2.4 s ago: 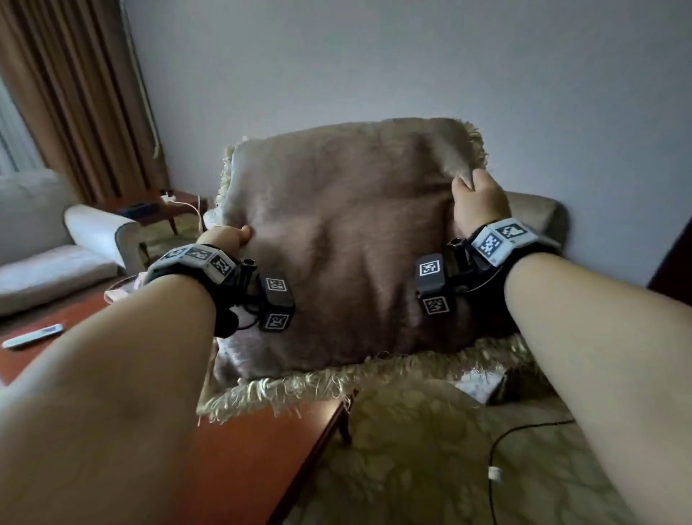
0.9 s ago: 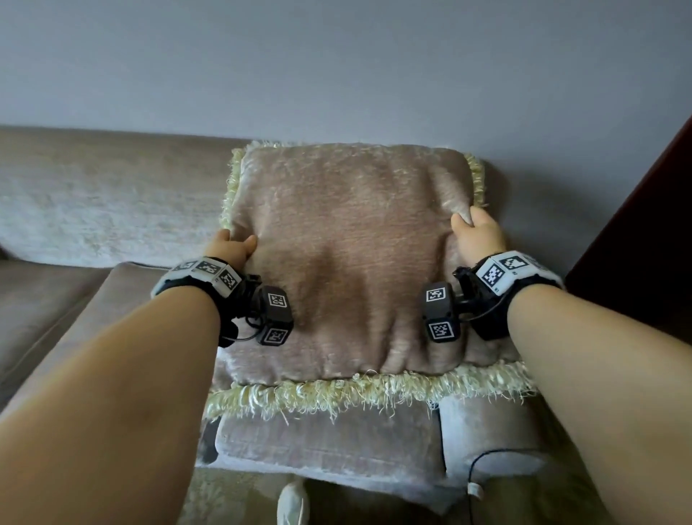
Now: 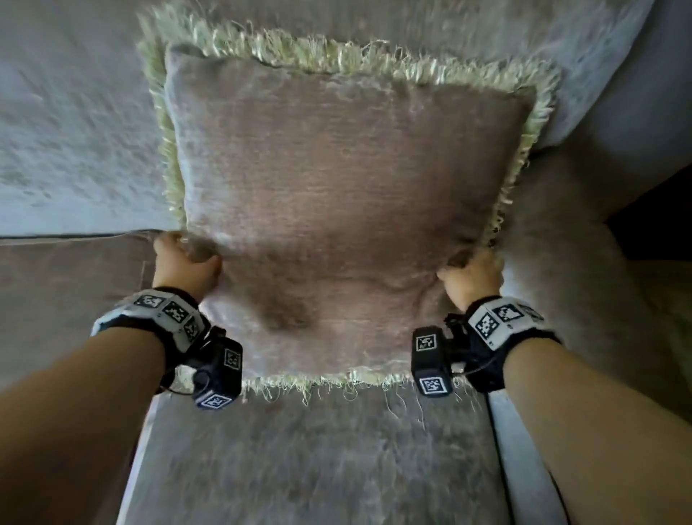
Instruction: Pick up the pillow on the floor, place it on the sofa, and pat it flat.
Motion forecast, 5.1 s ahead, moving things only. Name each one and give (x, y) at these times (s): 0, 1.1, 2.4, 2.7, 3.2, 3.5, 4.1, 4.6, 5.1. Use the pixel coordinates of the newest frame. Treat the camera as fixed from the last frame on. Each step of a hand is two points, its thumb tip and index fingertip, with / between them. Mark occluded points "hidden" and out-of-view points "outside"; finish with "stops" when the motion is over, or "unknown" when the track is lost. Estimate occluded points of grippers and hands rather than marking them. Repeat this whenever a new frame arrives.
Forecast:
brown velvet fringed pillow: (344, 217) (328, 192) (336, 199) (342, 211) stops
left hand: (215, 255)/(178, 232) (175, 212)/(155, 191) (300, 350)/(289, 289) (288, 379)/(278, 344) (282, 190)/(249, 97) (296, 222)/(272, 146) (284, 322)/(283, 262) (255, 300)/(253, 270) unknown
right hand: (445, 269)/(471, 250) (438, 229)/(450, 229) (339, 340)/(344, 290) (353, 383)/(363, 370) (332, 175)/(354, 95) (316, 208)/(338, 144) (329, 320)/(329, 265) (325, 305)/(326, 248) unknown

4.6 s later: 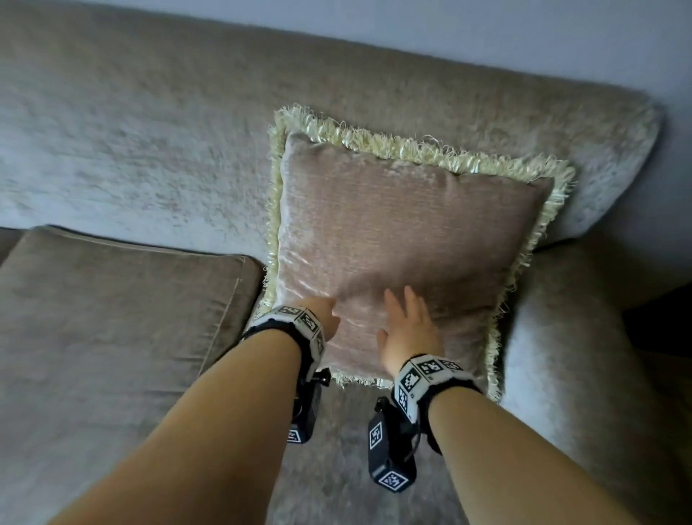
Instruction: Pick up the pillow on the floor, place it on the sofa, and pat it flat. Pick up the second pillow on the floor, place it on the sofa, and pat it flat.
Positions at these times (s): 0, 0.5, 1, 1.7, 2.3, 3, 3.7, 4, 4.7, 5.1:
left hand: (336, 317)/(333, 297) (246, 128)/(210, 57) unknown
right hand: (384, 329)/(389, 290) (430, 140)/(467, 24) unknown

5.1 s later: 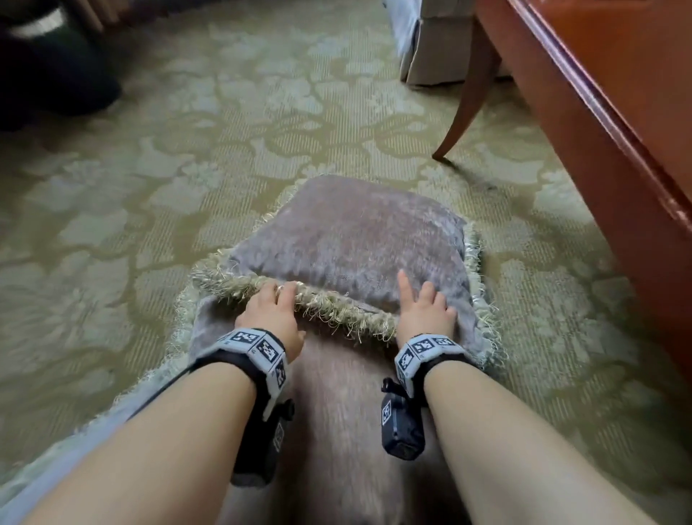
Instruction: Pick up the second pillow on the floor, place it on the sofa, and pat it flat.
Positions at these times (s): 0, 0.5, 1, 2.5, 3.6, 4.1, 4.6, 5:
mottled taupe fringed pillow: (351, 251) (358, 254) (364, 251) (293, 462) hidden hidden hidden hidden
left hand: (305, 328)/(293, 280) (320, 310)/(333, 255) (305, 302)/(317, 292) (167, 380)/(122, 440) unknown
right hand: (411, 314)/(404, 268) (426, 330)/(406, 302) (468, 338)/(432, 328) (418, 372)/(463, 406) unknown

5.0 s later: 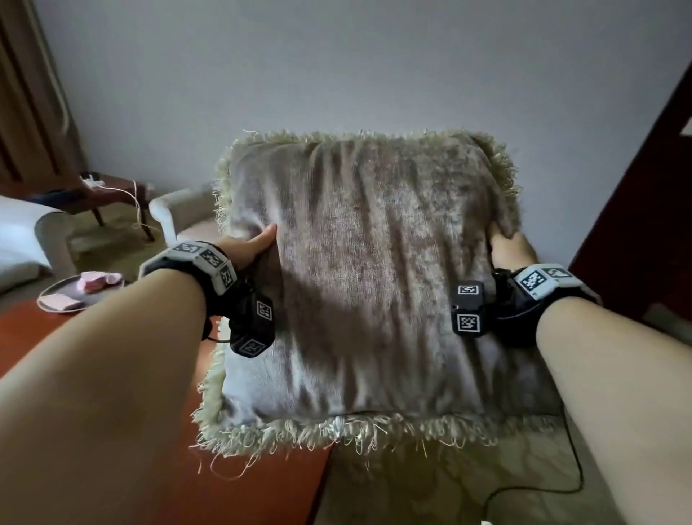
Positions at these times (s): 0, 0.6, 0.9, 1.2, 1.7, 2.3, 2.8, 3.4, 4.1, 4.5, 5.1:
mottled taupe fringed pillow: (373, 284) (405, 263) (414, 248) (420, 231) (393, 196) (370, 178) (351, 197) (338, 226) (326, 217) (329, 221) (334, 221)
left hand: (281, 221)/(259, 262) (355, 192)/(334, 220) (379, 191)/(362, 215) (405, 175)/(383, 202) (381, 149)/(365, 170) (358, 140)/(349, 151) (337, 152)/(325, 165) (322, 192)/(312, 205) (307, 189)/(302, 193) (307, 193)/(301, 199) (322, 184)/(320, 174)
right hand: (493, 222)/(501, 238) (497, 219)/(504, 233) (498, 209)/(501, 221) (497, 195)/(500, 205) (448, 169)/(448, 179) (412, 152)/(410, 171) (383, 178)/(386, 188) (365, 217)/(367, 219) (350, 212)/(353, 214) (354, 210)/(360, 210) (331, 183)/(337, 177)

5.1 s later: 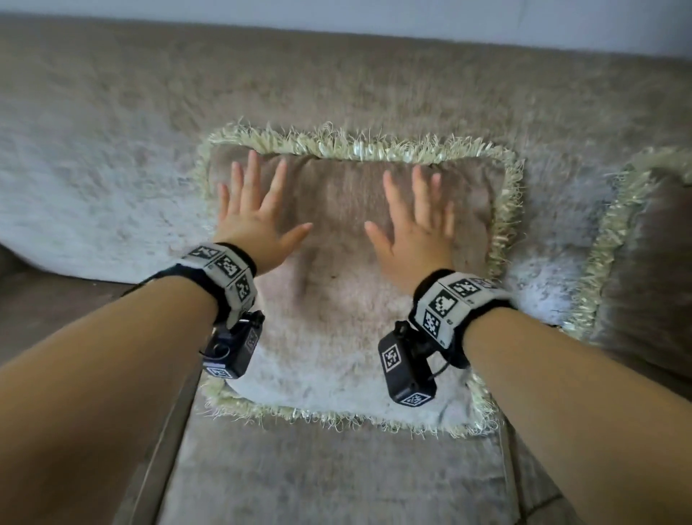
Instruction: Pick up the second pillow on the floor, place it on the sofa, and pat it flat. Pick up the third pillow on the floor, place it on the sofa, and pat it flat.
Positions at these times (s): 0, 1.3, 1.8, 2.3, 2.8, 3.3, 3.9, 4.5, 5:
left hand: (313, 227)/(286, 163) (303, 326)/(282, 255) (347, 312)/(327, 257) (335, 422)/(324, 358) (98, 339)/(27, 231) unknown
right hand: (365, 223)/(385, 173) (388, 308)/(407, 254) (355, 302)/(374, 254) (366, 419)/(376, 368) (252, 326)/(283, 207) unknown

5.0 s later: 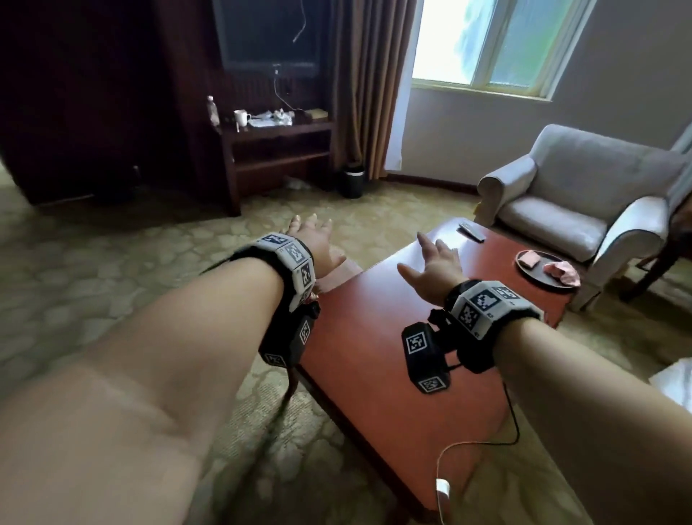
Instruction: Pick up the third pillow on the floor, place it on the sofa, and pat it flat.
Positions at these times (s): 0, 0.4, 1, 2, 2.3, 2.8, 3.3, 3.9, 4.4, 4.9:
mauve velvet fringed pillow: (337, 273) (337, 273) (337, 273) (337, 273) (337, 273) (332, 279) (336, 229) (362, 127) (377, 151) (413, 203)
left hand: (339, 252)/(322, 216) (244, 208)/(234, 183) (270, 146)/(265, 133) (328, 210)/(326, 203) (330, 241)/(326, 232) (328, 261)/(317, 260) (331, 211)/(323, 212) (350, 100)/(354, 110) (374, 111)/(386, 124) (428, 152)/(436, 149)
right hand: (395, 260)/(418, 230) (305, 216)/(333, 198) (312, 162)/(334, 159) (357, 220)/(373, 227) (356, 260)/(371, 270) (357, 285)/(361, 302) (369, 238)/(368, 247) (410, 132)/(420, 141) (430, 144)/(445, 162) (452, 172)/(494, 248)

